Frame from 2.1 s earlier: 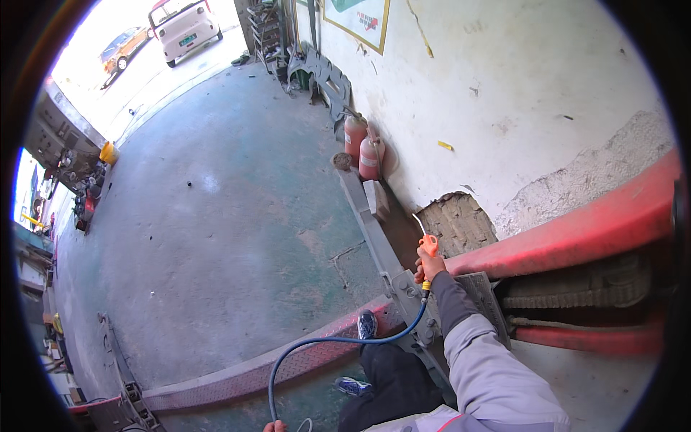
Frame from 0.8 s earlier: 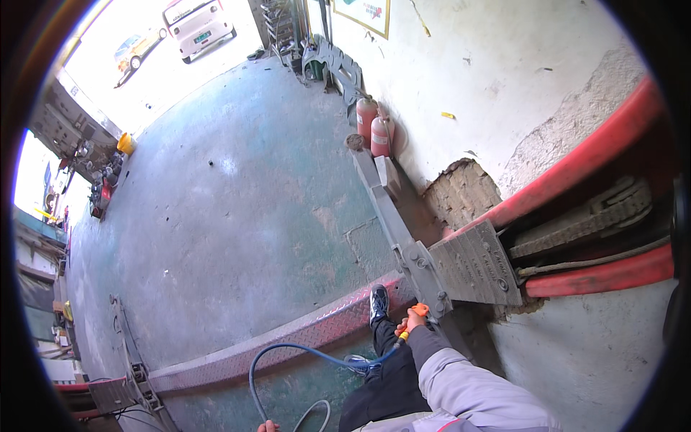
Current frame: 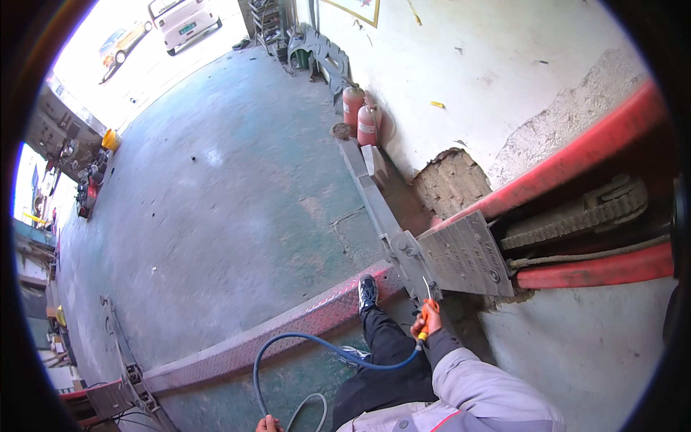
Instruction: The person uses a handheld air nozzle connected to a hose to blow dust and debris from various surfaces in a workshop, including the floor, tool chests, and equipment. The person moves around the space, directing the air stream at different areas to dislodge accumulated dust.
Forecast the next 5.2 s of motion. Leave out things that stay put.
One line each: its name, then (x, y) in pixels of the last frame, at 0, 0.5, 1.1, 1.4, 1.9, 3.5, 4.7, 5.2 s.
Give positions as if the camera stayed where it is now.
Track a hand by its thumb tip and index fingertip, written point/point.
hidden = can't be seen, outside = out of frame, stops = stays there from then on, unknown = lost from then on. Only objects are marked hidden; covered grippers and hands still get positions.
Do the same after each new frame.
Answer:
orange air blow gun: (430, 308) (446, 350) (414, 342) (436, 367) (452, 377) (438, 343) (456, 314) (468, 181)
blue air hose: (313, 338) (337, 349) (330, 359) (341, 363) (356, 359) (367, 376) (365, 385) (356, 329)
left hand: (269, 417)/(279, 424) (269, 407)/(275, 415) (267, 413)/(273, 422) (271, 416)/(277, 424) (276, 409)/(281, 419) outside outside (282, 409)/(289, 412)
right hand: (428, 304)/(422, 313) (451, 341)/(441, 352) (420, 335)/(412, 344) (439, 358)/(432, 370) (459, 372)/(447, 375) (432, 343)/(426, 351) (450, 323)/(449, 325) (458, 199)/(469, 199)

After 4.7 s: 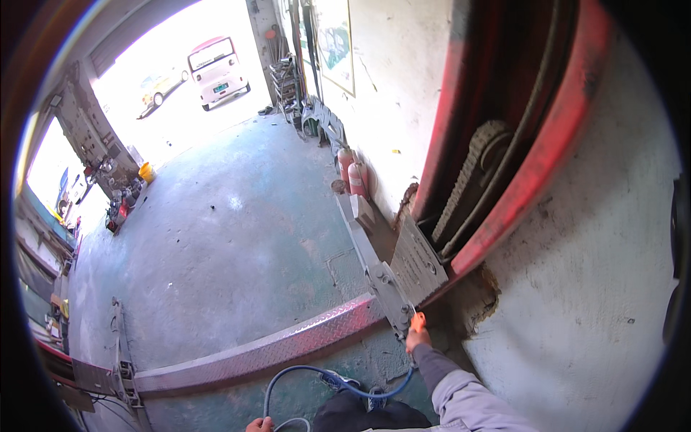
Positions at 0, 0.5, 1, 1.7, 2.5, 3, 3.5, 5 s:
orange air blow gun: (418, 322) (405, 197) (408, 171) (407, 176) (405, 173) (406, 175) (405, 174) (408, 182)
blue air hose: (322, 370) (314, 311) (329, 245) (334, 242) stops
left hand: (269, 417)/(273, 425) (241, 368)/(247, 377) (240, 313)/(245, 324) (252, 294)/(254, 305) (250, 291)/(254, 301) (252, 286)/(255, 298) (252, 282)/(256, 294) (254, 289)/(256, 299)
right hand: (411, 329)/(413, 334) (397, 210)/(409, 212) (400, 178)/(404, 184) (400, 182)/(402, 189) (397, 178)/(400, 186) (398, 179)/(400, 188) (396, 179)/(399, 187) (401, 186)/(406, 194)

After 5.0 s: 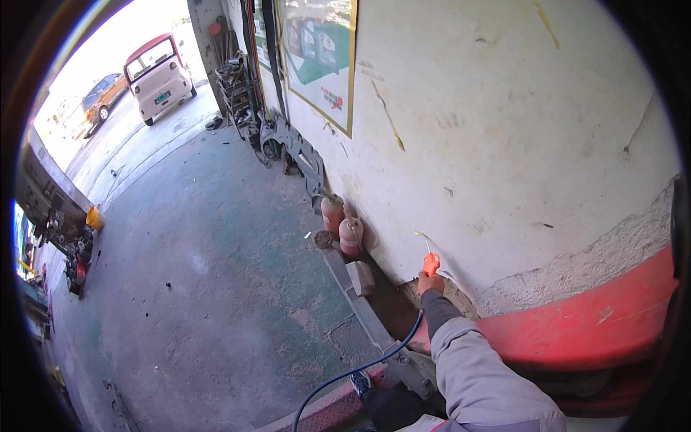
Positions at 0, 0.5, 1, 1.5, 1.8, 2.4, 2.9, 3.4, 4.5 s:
orange air blow gun: (431, 264) (427, 254) (397, 195) (420, 173) (422, 223) (400, 323) (436, 263) (419, 246) (299, 128)
blue air hose: (358, 368) (354, 357) (362, 346) (365, 346) (357, 352) (304, 414) outside (338, 418) (286, 256)
left hand: outside outside outside outside outside outside outside outside (215, 325)/(219, 331)
right hand: (423, 272)/(428, 280) (414, 261)/(414, 271) (393, 209)/(404, 210) (414, 187)/(422, 190) (415, 233)/(418, 238) (390, 333)/(391, 338) (429, 287)/(436, 281) (412, 273)/(416, 268) (301, 139)/(310, 140)

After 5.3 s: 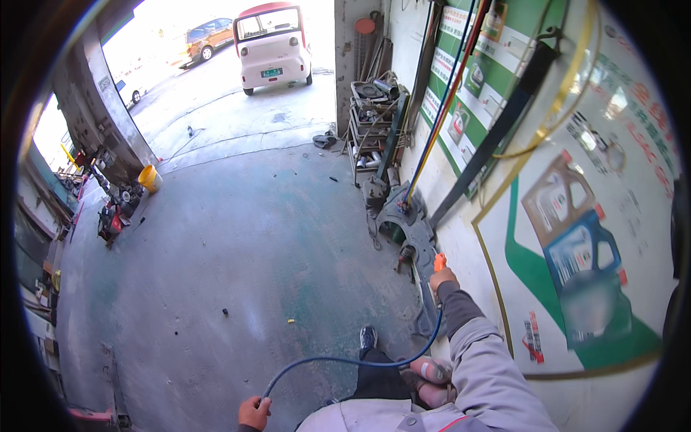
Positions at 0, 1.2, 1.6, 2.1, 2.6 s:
orange air blow gun: (439, 262) (406, 151) (415, 158) (413, 189) (441, 222)
blue air hose: (356, 363) (378, 263) (378, 256) (379, 280) (382, 306)
left hand: (269, 401)/(270, 407) (310, 325)/(314, 341) (313, 327)/(318, 342) (306, 339)/(311, 348) (293, 348)/(298, 357)
right hand: (435, 276)/(442, 275) (408, 162)/(412, 164) (414, 165)/(418, 168) (412, 201)/(416, 202) (440, 233)/(444, 236)

